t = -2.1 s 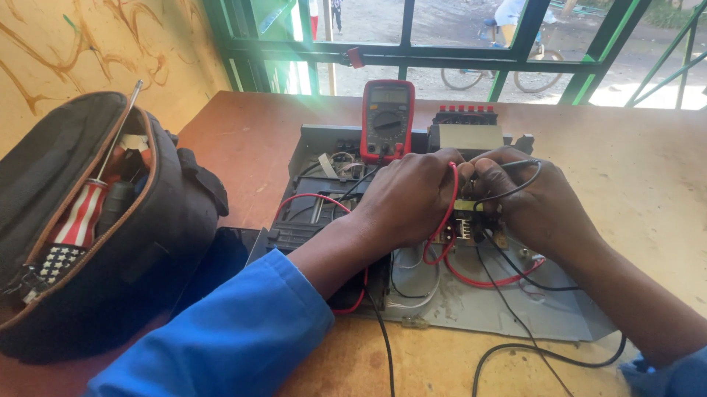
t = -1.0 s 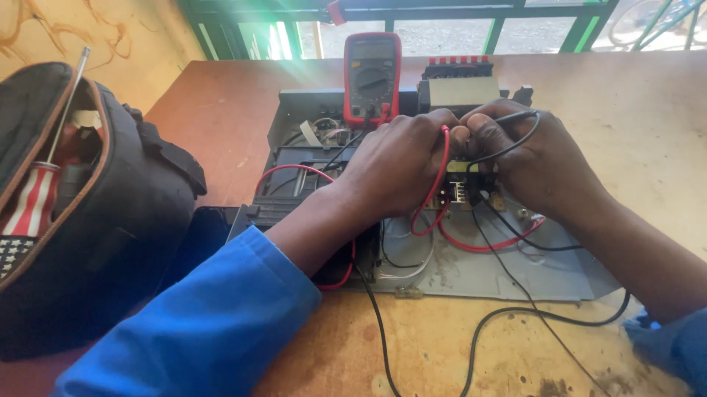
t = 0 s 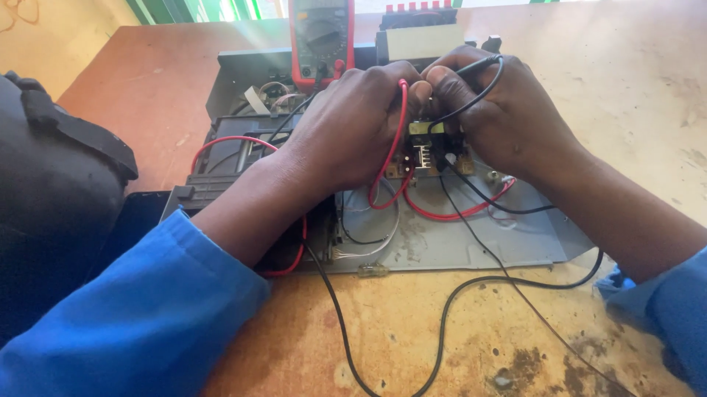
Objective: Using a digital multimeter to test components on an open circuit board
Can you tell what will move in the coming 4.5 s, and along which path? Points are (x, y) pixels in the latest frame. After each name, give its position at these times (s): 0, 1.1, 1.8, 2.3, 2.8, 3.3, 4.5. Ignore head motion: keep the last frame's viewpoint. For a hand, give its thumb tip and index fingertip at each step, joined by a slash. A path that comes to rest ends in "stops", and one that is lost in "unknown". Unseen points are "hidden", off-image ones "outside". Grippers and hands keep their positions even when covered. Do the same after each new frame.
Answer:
red multimeter probe: (403, 85) (403, 87) (404, 87) (404, 81) (408, 77) (411, 82) (408, 71)
black multimeter probe: (468, 69) (467, 71) (466, 71) (465, 64) (466, 60) (468, 65) (468, 52)
left hand: (431, 88)/(405, 110) (431, 88)/(403, 113) (432, 89)/(406, 111) (433, 80)/(409, 105) (434, 72)/(410, 99) (422, 69)/(426, 83) (421, 57)/(423, 71)
right hand: (435, 73)/(429, 95) (428, 77)/(424, 96) (429, 78)/(426, 97) (429, 70)/(425, 85) (434, 63)/(426, 82) (435, 47)/(422, 65) (431, 30)/(419, 55)

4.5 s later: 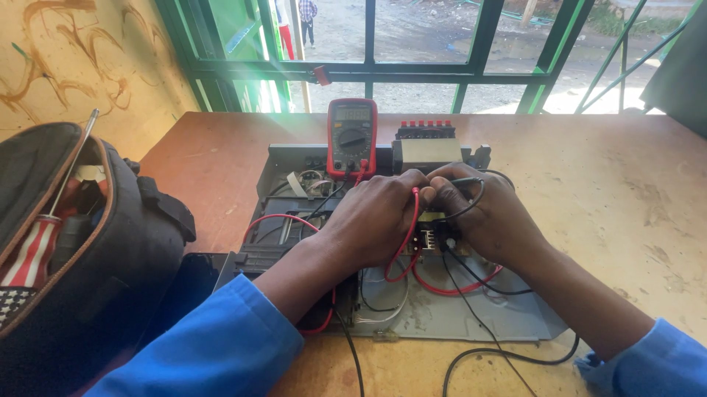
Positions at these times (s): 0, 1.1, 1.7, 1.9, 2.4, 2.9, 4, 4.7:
black multimeter probe: (457, 182) (470, 172) (501, 159) (497, 158) (489, 164) (496, 161) (500, 158) (491, 160)
right hand: (432, 169)/(423, 177) (444, 165)/(438, 178) (485, 147)/(465, 161) (478, 150)/(467, 161) (469, 155)/(459, 167) (477, 157)/(465, 169) (480, 149)/(464, 175) (468, 151)/(457, 174)

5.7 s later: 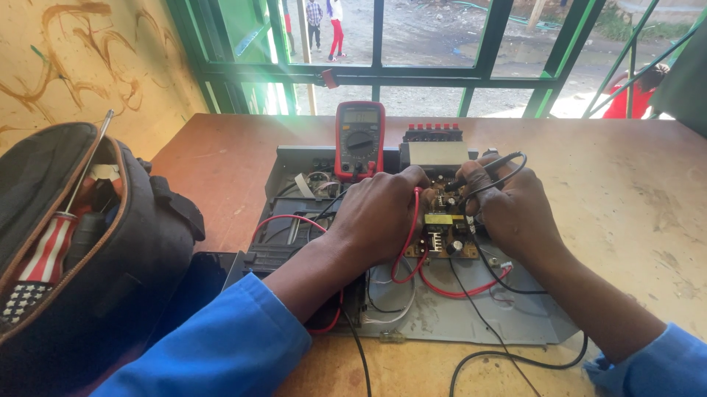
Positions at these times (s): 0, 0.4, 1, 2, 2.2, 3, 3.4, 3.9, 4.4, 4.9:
black multimeter probe: (490, 167) (488, 166) (483, 168) (464, 178) (467, 177) (480, 186) (479, 187) (481, 189) (476, 192) (474, 193)
right hand: (466, 157)/(458, 181) (467, 158)/(460, 176) (458, 158)/(455, 176) (446, 163)/(435, 167) (449, 165)/(440, 170) (453, 184)/(454, 180) (454, 182)/(448, 184) (452, 184)/(445, 187) (451, 183)/(445, 183) (445, 185)/(445, 184)

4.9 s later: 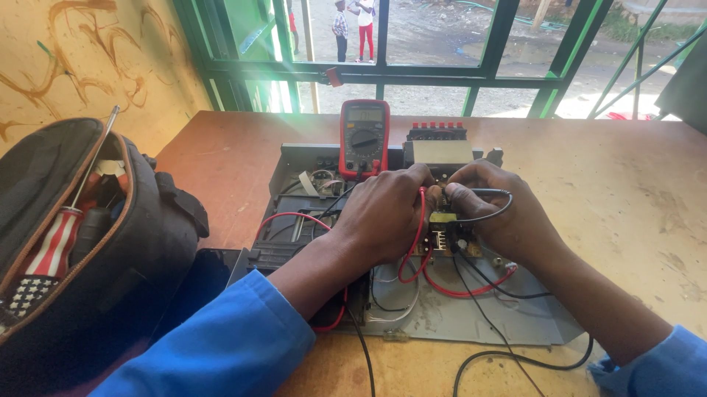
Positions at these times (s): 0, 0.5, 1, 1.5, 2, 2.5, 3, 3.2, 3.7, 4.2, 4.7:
black multimeter probe: (478, 192) (477, 191) (478, 192) (478, 191) (476, 191) (476, 191) (476, 192) (476, 192) (476, 192) (476, 192) (480, 175)

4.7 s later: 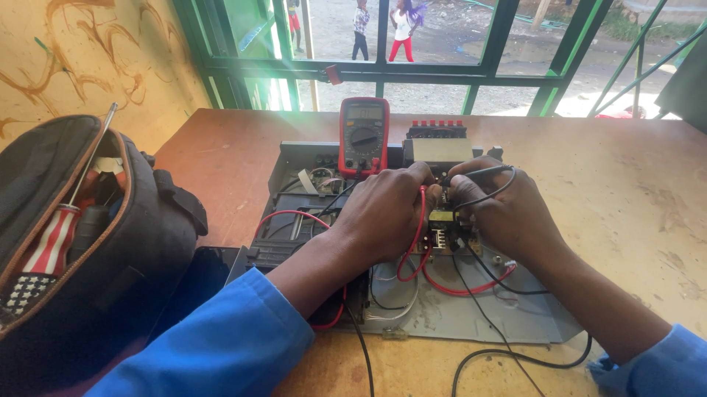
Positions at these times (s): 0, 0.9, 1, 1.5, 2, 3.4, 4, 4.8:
right hand: (456, 180)/(448, 177) (456, 178)/(449, 178) (458, 177)/(451, 177) (457, 176)/(449, 177) (456, 174)/(448, 177) (463, 158)/(451, 183) stops

